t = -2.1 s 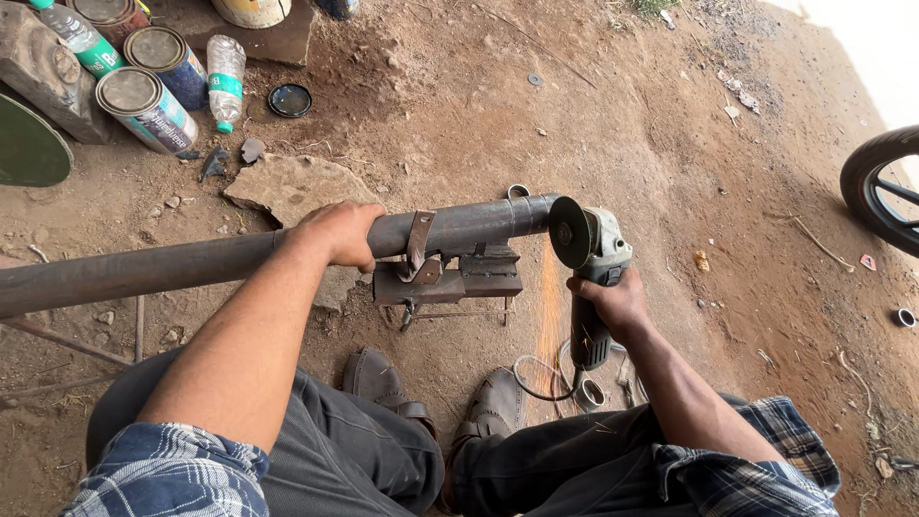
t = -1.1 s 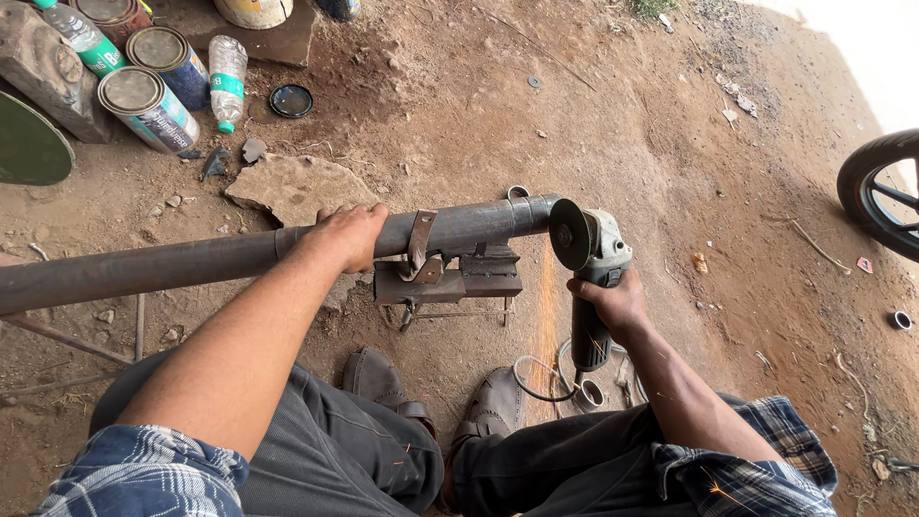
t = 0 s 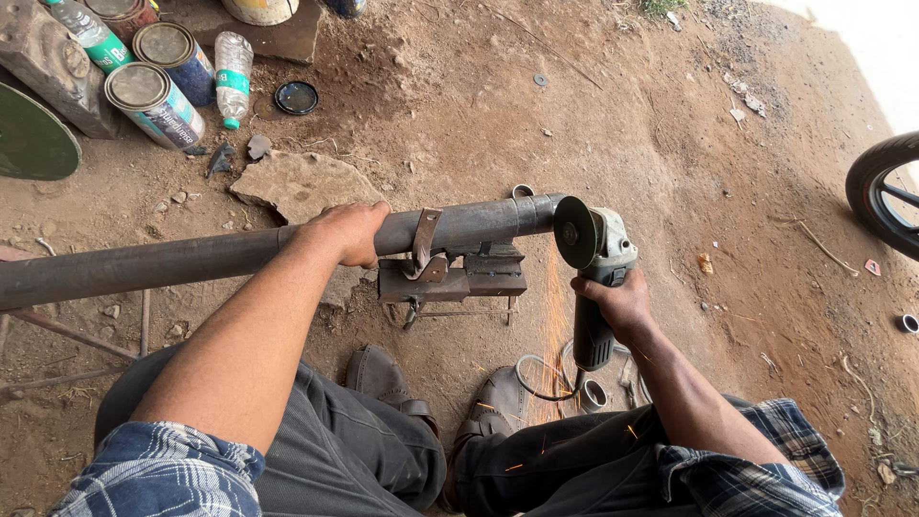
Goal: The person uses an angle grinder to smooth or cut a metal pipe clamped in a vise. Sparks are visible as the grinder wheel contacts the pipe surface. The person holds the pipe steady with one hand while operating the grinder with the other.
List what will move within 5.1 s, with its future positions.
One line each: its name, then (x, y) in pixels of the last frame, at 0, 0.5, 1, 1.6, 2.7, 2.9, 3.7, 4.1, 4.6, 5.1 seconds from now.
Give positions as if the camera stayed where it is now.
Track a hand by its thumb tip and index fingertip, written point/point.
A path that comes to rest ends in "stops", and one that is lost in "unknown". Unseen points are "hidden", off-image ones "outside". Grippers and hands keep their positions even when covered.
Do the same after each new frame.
left hand: (370, 267)/(379, 216) (372, 268)/(384, 214) (367, 270)/(387, 212) (368, 265)/(385, 214) (373, 274)/(388, 216) (368, 265)/(386, 213) (388, 265)/(393, 218) (389, 276)/(391, 218) (391, 271)/(392, 218) (389, 264)/(389, 218)

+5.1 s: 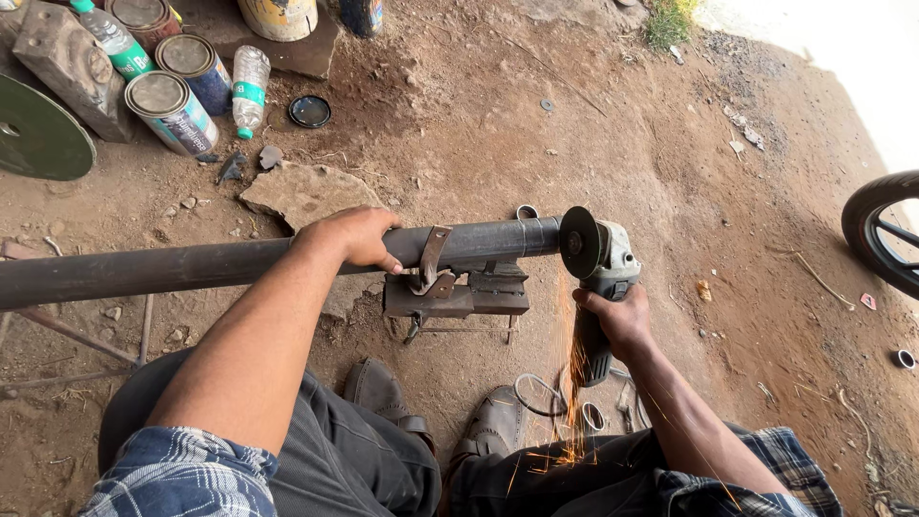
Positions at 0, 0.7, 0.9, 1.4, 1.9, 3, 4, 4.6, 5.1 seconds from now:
left hand: (397, 275)/(398, 229) (401, 284)/(402, 229) (400, 286)/(402, 231) (339, 290)/(338, 245) (366, 288)/(370, 240) (370, 283)/(386, 223) stops

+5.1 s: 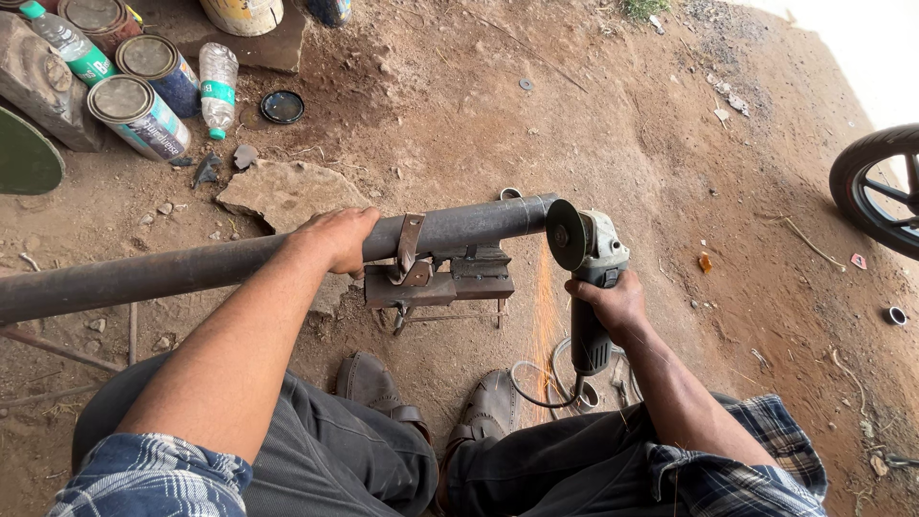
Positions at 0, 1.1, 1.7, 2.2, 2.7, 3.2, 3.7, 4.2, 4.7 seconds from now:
left hand: (361, 279)/(371, 220) (385, 268)/(380, 226) (386, 266)/(381, 223) (387, 274)/(381, 223) (386, 267)/(387, 219) (382, 273)/(385, 218) stops

